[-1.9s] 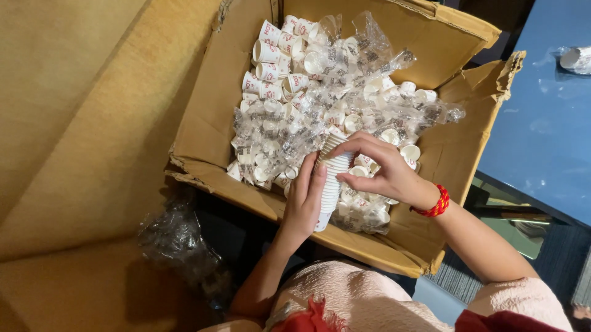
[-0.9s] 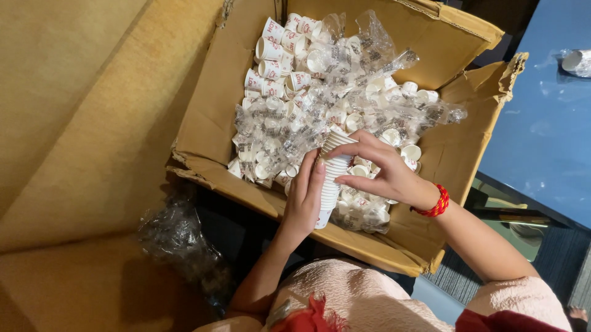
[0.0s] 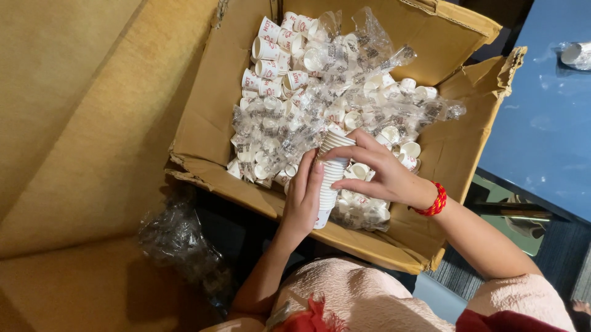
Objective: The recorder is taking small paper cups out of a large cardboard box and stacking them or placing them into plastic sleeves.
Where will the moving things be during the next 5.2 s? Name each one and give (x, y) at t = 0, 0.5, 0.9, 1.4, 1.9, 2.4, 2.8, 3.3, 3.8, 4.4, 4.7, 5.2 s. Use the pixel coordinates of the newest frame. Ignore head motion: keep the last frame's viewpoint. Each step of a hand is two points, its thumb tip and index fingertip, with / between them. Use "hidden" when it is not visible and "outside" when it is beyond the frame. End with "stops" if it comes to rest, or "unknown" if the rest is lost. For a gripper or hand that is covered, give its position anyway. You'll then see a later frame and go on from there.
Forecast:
tall stack of white paper cups: (330, 177) (328, 178) (328, 177) (329, 177) (328, 177) (328, 175) (328, 176) (332, 167) (336, 158) (335, 172) (320, 164) (339, 172)
left hand: (317, 163)/(325, 151) (316, 164)/(324, 151) (318, 163)/(323, 149) (318, 164)/(324, 150) (318, 163)/(324, 150) (317, 163)/(322, 148) (317, 163)/(323, 149) (318, 167)/(320, 141) (325, 193)/(323, 131) (342, 177)/(318, 127) (334, 163)/(315, 121) (352, 169)/(333, 128)
right hand: (338, 191)/(329, 157) (337, 194)/(330, 162) (335, 197)/(329, 162) (335, 199)/(328, 163) (333, 202)/(324, 163) (333, 202)/(324, 160) (333, 205)/(324, 161) (331, 196)/(329, 158) (336, 192)/(333, 152) (337, 215)/(359, 136) (360, 172)/(361, 120) (307, 181)/(296, 168)

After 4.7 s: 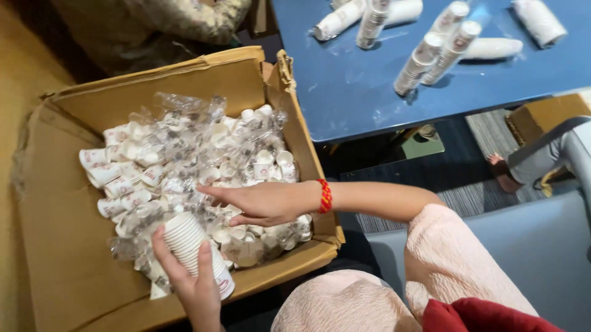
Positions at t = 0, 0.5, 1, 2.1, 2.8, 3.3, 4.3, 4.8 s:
tall stack of white paper cups: (197, 254) (218, 246) (205, 247) (193, 254) (217, 196) (214, 221) (220, 223) (236, 220)
clear printed plastic sleeve: hidden hidden (207, 134) (165, 137) (303, 180) (278, 256) (279, 257) (298, 242)
left hand: (209, 243)/(166, 225) (225, 236)/(186, 218) (213, 237)/(172, 220) (182, 247)/(152, 226) (206, 229)/(109, 164) (243, 248)/(153, 238) (239, 226)/(175, 217) (261, 251)/(174, 212)
right hand: (238, 231)/(207, 193) (235, 251)/(219, 247) (218, 147)/(210, 148) (181, 136)/(176, 130) (332, 186)/(324, 185) (294, 242)/(285, 239) (274, 243)/(269, 237) (274, 218)/(270, 214)

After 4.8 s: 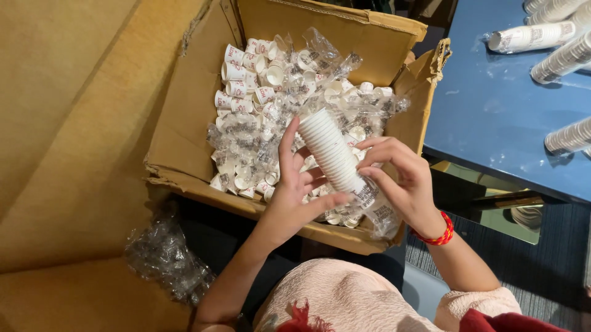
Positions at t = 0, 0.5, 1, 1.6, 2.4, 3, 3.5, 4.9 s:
tall stack of white paper cups: (332, 155) (336, 159) (337, 165) (337, 197) (327, 185) (320, 173) (319, 181) (335, 168)
clear printed plastic sleeve: (374, 205) (359, 198) (329, 186) (322, 207) (295, 179) (295, 164) (309, 184) (331, 174)
left hand: (340, 191)/(292, 119) (322, 198)/(310, 144) (295, 197)/(319, 164) (311, 234)/(322, 228) (319, 190)/(312, 190) (311, 180)/(306, 181) (299, 174)/(300, 169) (345, 187)/(335, 153)
right hand: (361, 174)/(362, 169) (362, 170)/(362, 166) (352, 181)/(353, 170) (366, 210)/(357, 197) (361, 206)/(340, 186) (355, 200)/(335, 181) (323, 203)/(315, 174) (338, 194)/(346, 165)

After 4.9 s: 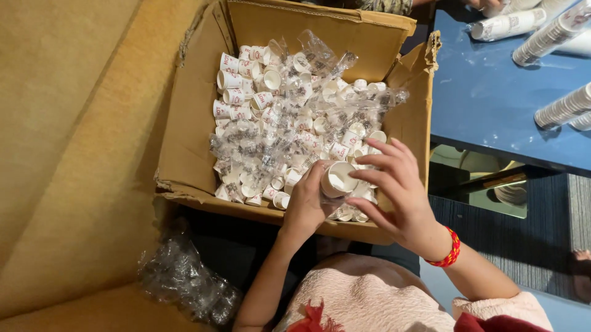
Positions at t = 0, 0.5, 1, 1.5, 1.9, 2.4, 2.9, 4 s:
tall stack of white paper cups: (338, 182) (338, 180) (341, 179) (334, 184) (321, 179) (343, 186) (345, 182) (404, 157)
clear printed plastic sleeve: (334, 187) (333, 184) (341, 179) (334, 184) (314, 177) (337, 182) (342, 179) (400, 153)
left hand: (348, 198)/(335, 166) (344, 199)/(330, 165) (351, 206)/(309, 142) (350, 206)/(313, 151) (294, 175)/(293, 156) (300, 167)/(307, 161) (304, 168)/(310, 160) (310, 169)/(302, 149)
right hand: (345, 207)/(351, 179) (336, 205)/(335, 193) (357, 185)/(363, 176) (349, 202)/(350, 185) (341, 210)/(344, 173) (359, 216)/(369, 187) (363, 215)/(375, 188) (413, 195)/(422, 176)

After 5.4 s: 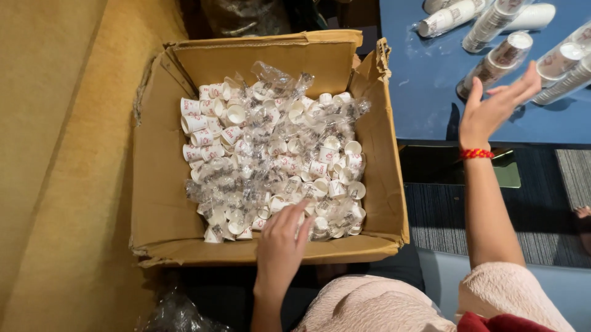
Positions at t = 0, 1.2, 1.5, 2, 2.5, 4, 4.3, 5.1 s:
small white paper cup: hidden hidden hidden hidden (224, 220) (248, 225) (244, 223) (242, 221)
small white paper cup: hidden hidden hidden hidden (249, 178) (253, 224) (251, 221) (248, 219)
left hand: (306, 218)/(298, 202) (224, 224)/(220, 213) (223, 225)/(216, 214) (245, 223)/(216, 201) (243, 216)/(222, 203) (242, 238)/(246, 213) (245, 236)/(240, 211) (244, 231)/(237, 209)
right hand: (478, 80)/(523, 61) (200, 168)/(200, 156) (272, 195)/(238, 194) (276, 188)/(266, 190) (236, 172)/(235, 178) (284, 189)/(276, 189) (274, 168)/(265, 167) (268, 174)/(259, 163)

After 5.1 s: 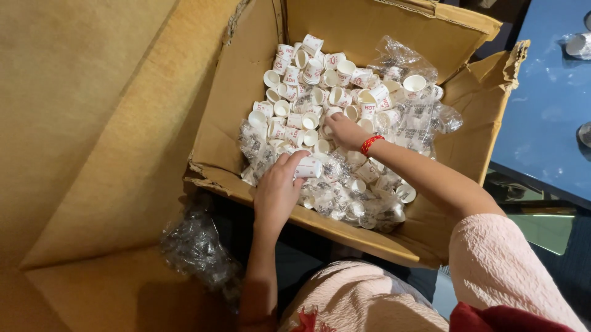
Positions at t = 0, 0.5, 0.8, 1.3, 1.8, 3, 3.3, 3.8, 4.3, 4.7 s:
right hand: (329, 134)/(325, 119) (320, 143)/(313, 128) (333, 119)/(328, 103) (324, 118)/(317, 107) (333, 98)/(322, 88) (341, 90)/(333, 77) (324, 82)/(315, 72) (317, 96)/(315, 78) (325, 96)/(318, 84) (329, 101)/(325, 80)

